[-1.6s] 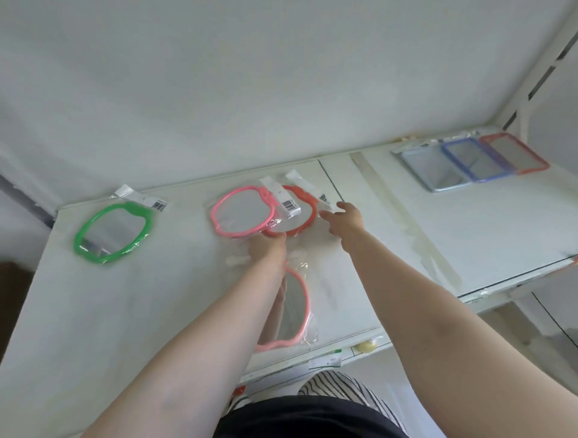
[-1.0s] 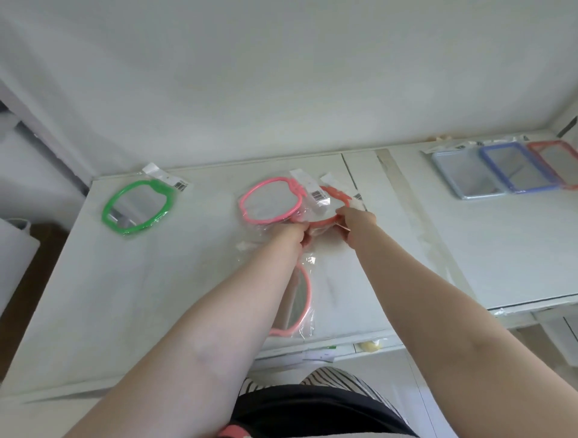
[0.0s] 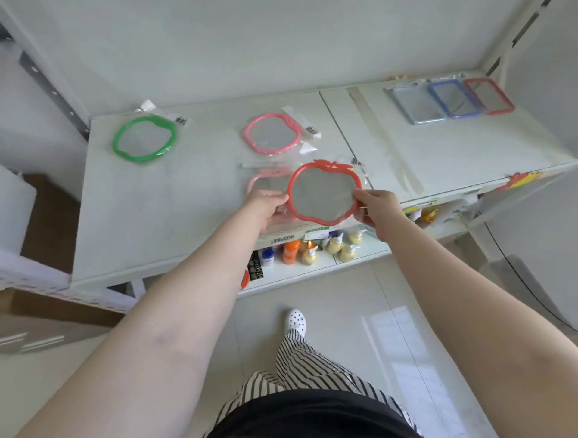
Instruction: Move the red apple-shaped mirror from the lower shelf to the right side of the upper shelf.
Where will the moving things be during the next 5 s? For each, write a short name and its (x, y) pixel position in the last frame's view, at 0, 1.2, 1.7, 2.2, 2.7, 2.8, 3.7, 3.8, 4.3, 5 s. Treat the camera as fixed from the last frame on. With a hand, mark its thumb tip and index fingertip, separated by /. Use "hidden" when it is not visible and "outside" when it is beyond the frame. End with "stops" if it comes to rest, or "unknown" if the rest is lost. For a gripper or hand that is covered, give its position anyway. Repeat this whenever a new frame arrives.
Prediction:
red apple-shaped mirror: (324, 192) (514, 286) (556, 242) outside (569, 168) (564, 159) (527, 141) stops
left hand: (290, 198)/(288, 196) (493, 297)/(480, 289) (532, 247)/(521, 240) (565, 204)/(564, 198) (566, 175)/(555, 171) (560, 165)/(549, 162) (522, 146)/(516, 142) (524, 146)/(515, 143) (524, 144)/(514, 143) (537, 166)/(522, 150)
right hand: (354, 195)/(353, 202) (557, 312)/(563, 304) outside outside outside outside (557, 140)/(551, 136) (558, 142)/(553, 139) (557, 142)/(553, 138) (556, 157)/(547, 143)

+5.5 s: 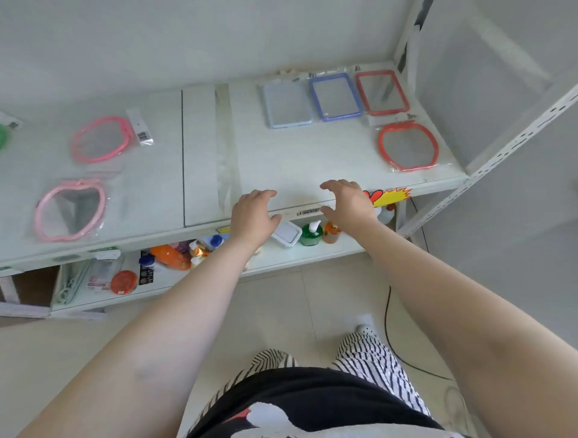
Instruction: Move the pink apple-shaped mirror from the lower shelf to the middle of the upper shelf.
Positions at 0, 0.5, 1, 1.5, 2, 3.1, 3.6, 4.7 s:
light pink apple-shaped mirror: (70, 210) (70, 210) (70, 210) (70, 210) (70, 210) (34, 232) (72, 270) (258, 203)
left hand: (277, 213)/(273, 192) (249, 280)/(252, 251) (144, 326)/(151, 295) outside outside (3, 228)/outside (42, 255)/(38, 258) (231, 190)/(235, 188)
right hand: (326, 207)/(324, 184) (296, 275)/(298, 255) (196, 320)/(201, 292) (38, 307)/(51, 286) (42, 247)/(54, 224) (53, 256)/(56, 245) (93, 309)/(103, 291) (277, 226)/(308, 192)

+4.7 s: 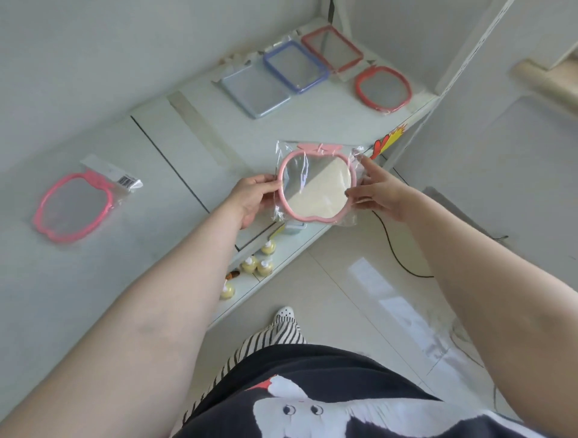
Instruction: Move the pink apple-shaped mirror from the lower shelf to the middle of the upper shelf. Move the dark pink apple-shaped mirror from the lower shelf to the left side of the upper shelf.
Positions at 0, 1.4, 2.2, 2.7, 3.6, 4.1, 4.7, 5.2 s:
light pink apple-shaped mirror: (315, 184) (336, 119) (333, 126) (334, 124) (340, 110) stops
left hand: (281, 185)/(284, 181) (331, 123)/(303, 97) (327, 130)/(299, 109) (331, 124)/(299, 116) (289, 194)/(274, 171) (266, 310)/(252, 282) (172, 427)/(164, 392) outside
right hand: (345, 196)/(351, 155) (368, 99)/(347, 67) (362, 103)/(362, 83) (363, 103)/(364, 85) (339, 170)/(328, 153) (309, 265)/(295, 243) (214, 355)/(200, 336) (89, 374)/(85, 344)

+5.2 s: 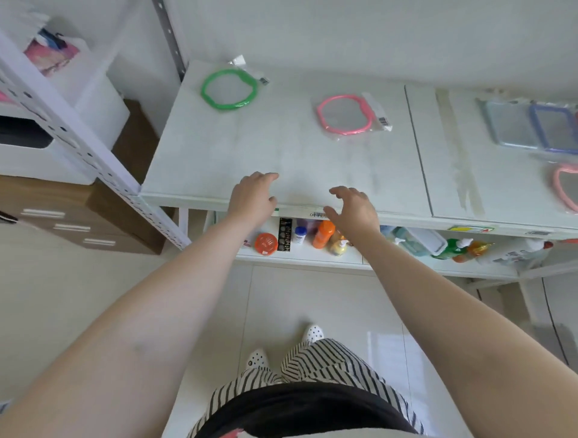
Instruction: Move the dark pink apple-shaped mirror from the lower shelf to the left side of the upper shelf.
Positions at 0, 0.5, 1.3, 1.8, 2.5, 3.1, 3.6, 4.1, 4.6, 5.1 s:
dark pink apple-shaped mirror: (345, 115) (345, 115) (340, 120) (331, 145) (349, 216) (496, 289) (547, 257) (549, 202) (531, 184) (540, 183)
left hand: (270, 194)/(275, 170) (289, 131)/(291, 114) (321, 130)/(323, 130) (304, 142)/(304, 139) (320, 213)/(322, 200) (465, 279)/(463, 266) (518, 246)/(518, 238) (521, 198)/(521, 191) (509, 184)/(500, 180) (536, 175)/(526, 162)
right hand: (329, 205)/(333, 189) (343, 147)/(352, 138) (352, 131)/(350, 135) (359, 150)/(360, 145) (382, 237)/(386, 228) (538, 328)/(541, 311) outside outside (566, 191)/(561, 185) outside

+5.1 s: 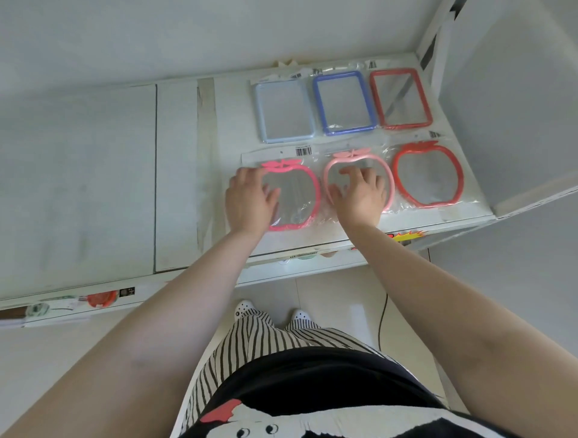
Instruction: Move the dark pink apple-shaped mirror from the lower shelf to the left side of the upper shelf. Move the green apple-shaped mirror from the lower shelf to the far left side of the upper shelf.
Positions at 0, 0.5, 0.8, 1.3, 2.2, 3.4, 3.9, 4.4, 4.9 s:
left hand: (274, 188)/(265, 171) (319, 201)/(308, 167) (328, 195)/(319, 161) (354, 207)/(352, 174) (206, 214)/(211, 196) outside outside outside outside
right hand: (335, 187)/(344, 174) (342, 193)/(351, 174) (377, 182)/(388, 162) (405, 186)/(418, 171) (250, 213)/(246, 191) outside outside outside outside

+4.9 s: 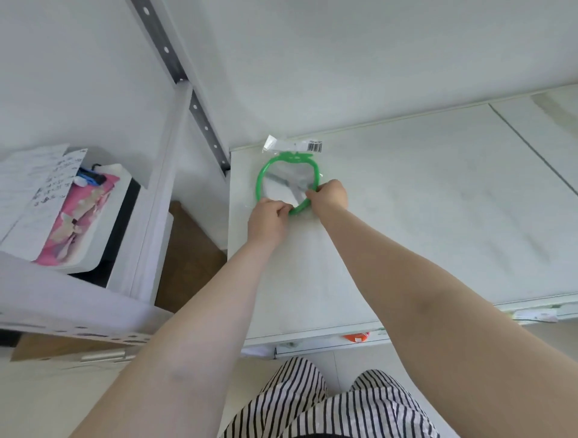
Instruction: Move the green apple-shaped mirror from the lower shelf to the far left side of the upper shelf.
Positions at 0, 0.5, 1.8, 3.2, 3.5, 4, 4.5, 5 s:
green apple-shaped mirror: (288, 183) (324, 209) outside outside outside outside outside outside
left hand: (284, 207)/(291, 209) (295, 223)/(293, 225) outside outside outside outside outside outside
right hand: (306, 192)/(312, 198) (365, 214)/(369, 208) outside outside outside outside outside outside

